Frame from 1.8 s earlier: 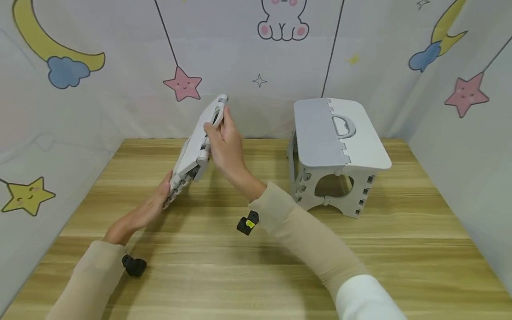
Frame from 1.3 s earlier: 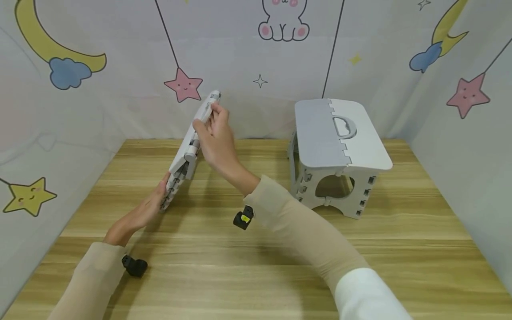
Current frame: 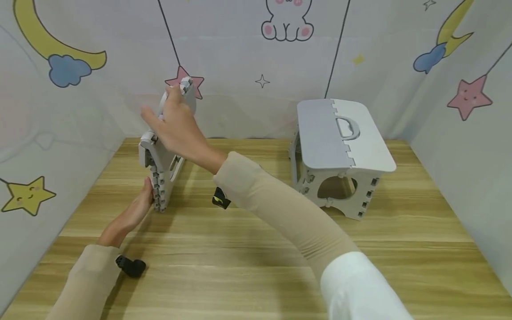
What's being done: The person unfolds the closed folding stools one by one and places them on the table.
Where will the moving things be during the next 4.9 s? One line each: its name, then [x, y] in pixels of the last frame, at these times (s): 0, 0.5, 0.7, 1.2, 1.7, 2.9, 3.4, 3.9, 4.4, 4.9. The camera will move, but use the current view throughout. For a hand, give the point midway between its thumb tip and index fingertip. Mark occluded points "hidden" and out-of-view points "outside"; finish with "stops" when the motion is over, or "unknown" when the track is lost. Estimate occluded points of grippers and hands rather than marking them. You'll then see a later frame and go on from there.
grey and white folding stool: [166, 151] [160, 150] [156, 150] [151, 150] [149, 149] [149, 149] [149, 147] stops
right hand: [154, 95] [139, 97] [132, 98] [121, 95] [117, 96] [120, 94] [150, 114] [153, 157] [147, 177] [148, 179]

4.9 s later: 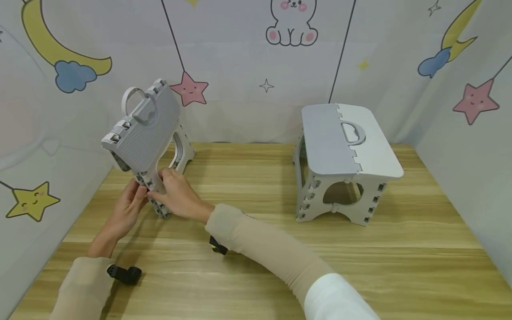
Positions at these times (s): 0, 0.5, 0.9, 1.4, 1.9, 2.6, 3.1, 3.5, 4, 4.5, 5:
grey and white folding stool: [152, 148] [151, 149] [153, 149] [158, 148] [162, 149] [167, 150] [170, 150] [173, 151] [174, 152] [177, 153] [179, 154]
right hand: [151, 184] [151, 185] [154, 185] [161, 186] [167, 187] [175, 187] [181, 187] [184, 187] [188, 188] [193, 188] [196, 189]

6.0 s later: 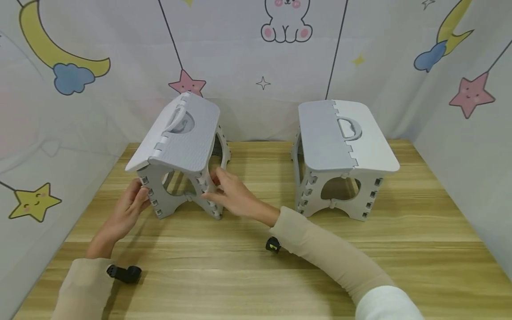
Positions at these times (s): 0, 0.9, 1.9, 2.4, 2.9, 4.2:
left hand: [150, 182] [148, 184] [140, 137] [155, 131] [157, 133] [161, 136]
right hand: [202, 188] [204, 188] [193, 130] [185, 128] unknown

